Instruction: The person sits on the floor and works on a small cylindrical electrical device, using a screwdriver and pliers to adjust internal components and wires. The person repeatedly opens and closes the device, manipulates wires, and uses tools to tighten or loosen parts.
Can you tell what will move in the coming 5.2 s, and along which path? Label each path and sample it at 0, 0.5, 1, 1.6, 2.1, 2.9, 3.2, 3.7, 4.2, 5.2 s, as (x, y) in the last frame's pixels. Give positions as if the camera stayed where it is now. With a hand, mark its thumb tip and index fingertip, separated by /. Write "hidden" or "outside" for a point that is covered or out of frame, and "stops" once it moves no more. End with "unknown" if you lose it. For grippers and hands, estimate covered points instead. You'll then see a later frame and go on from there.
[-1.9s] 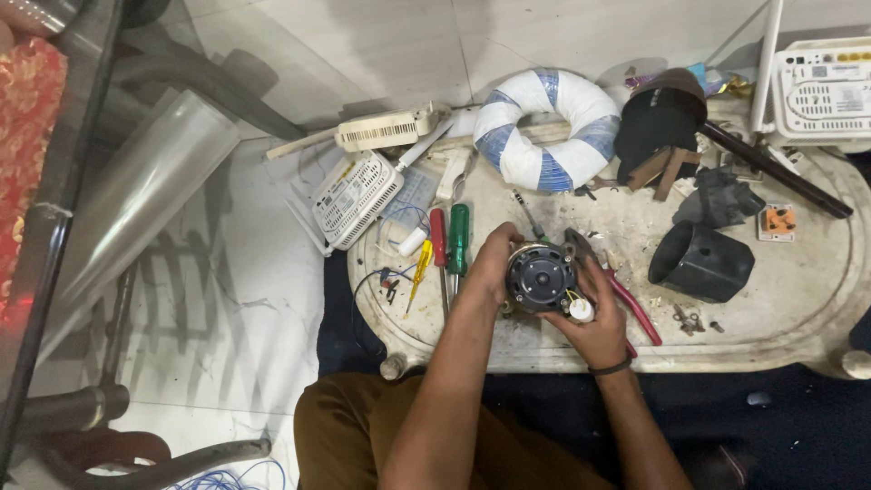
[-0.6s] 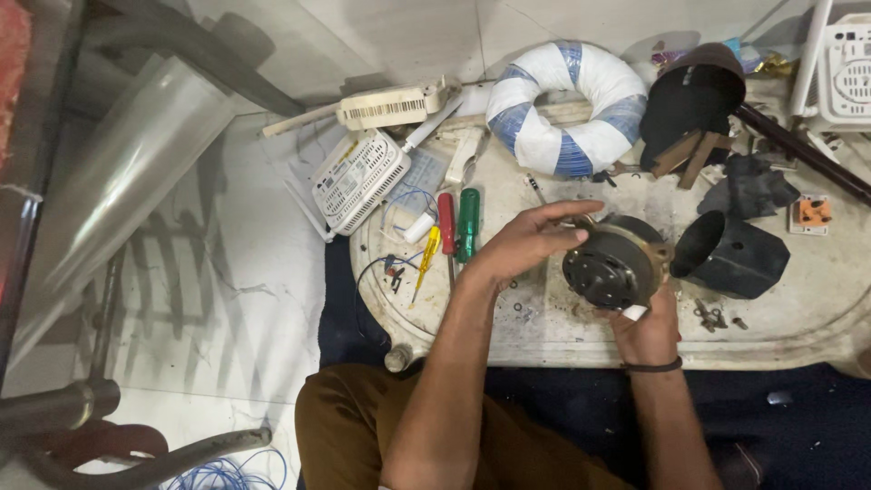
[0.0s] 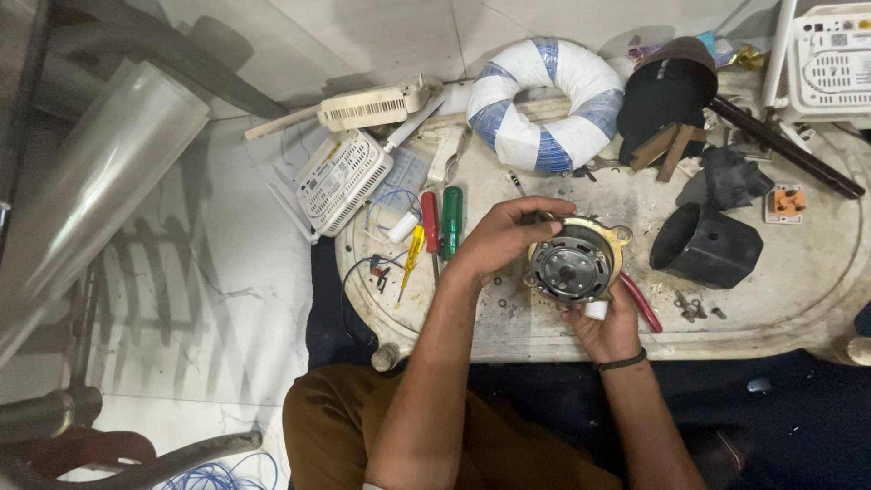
black cylindrical electric motor with wires and white connector: (573, 263) (560, 253) (553, 256) (546, 256) (544, 258) (548, 261) (557, 260) (554, 259) stops
left hand: (559, 231)/(571, 211) (572, 213)/(561, 184) (559, 209)/(536, 191) (554, 208)/(543, 206) (572, 245)/(536, 204) (559, 242)/(541, 215) (566, 229)/(561, 215) (569, 234)/(532, 204) (562, 231)/(567, 220) (578, 265)/(577, 239)
right hand: (613, 269)/(578, 268) (574, 277)/(587, 255) (549, 292)/(578, 263) (542, 292)/(573, 257) (575, 289)/(597, 244) (583, 283)/(599, 226) (612, 271)/(600, 224) (594, 264)/(588, 230) (587, 273)/(581, 229) (571, 275)/(580, 229)

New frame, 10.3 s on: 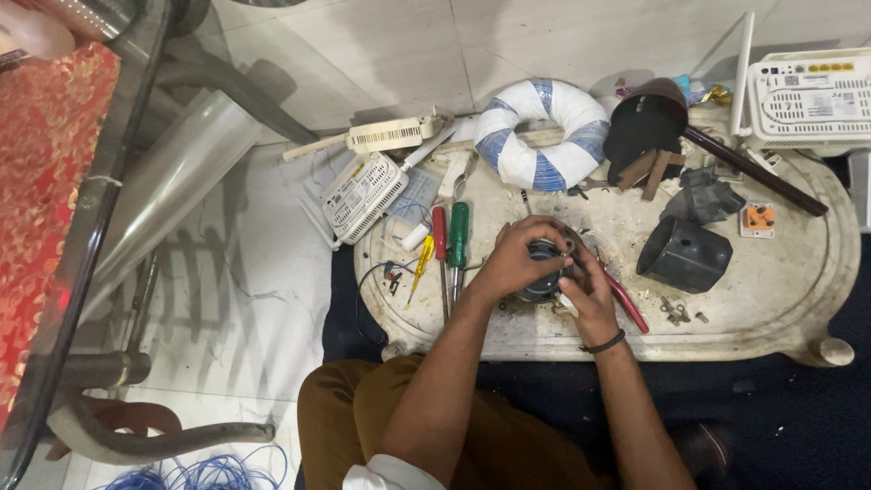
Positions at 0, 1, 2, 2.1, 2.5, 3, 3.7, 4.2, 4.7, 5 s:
left hand: (570, 266)/(563, 251) (549, 248)/(538, 233) (551, 249)/(540, 239) (551, 249)/(542, 239) (555, 251)/(546, 241) (564, 252)/(550, 246) (568, 246)/(559, 238) (565, 247)/(556, 239) stops
right hand: (562, 282)/(571, 243) (561, 257)/(560, 233) (571, 258)/(560, 245) (570, 259)/(557, 248) (565, 260)/(558, 246) (573, 258)/(561, 238) (565, 264)/(562, 238) stops

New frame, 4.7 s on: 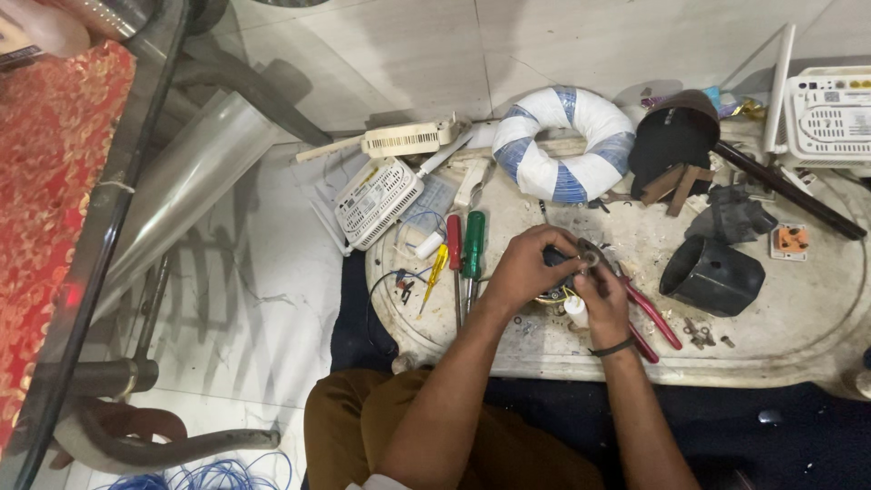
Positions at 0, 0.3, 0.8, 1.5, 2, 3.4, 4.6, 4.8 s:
left hand: (584, 266)/(573, 258) (580, 270)/(573, 259) (582, 270)/(576, 250) (580, 274)/(576, 250) (577, 278)/(580, 253) (568, 277)/(581, 262) (578, 273)/(572, 254) (574, 273)/(578, 261)

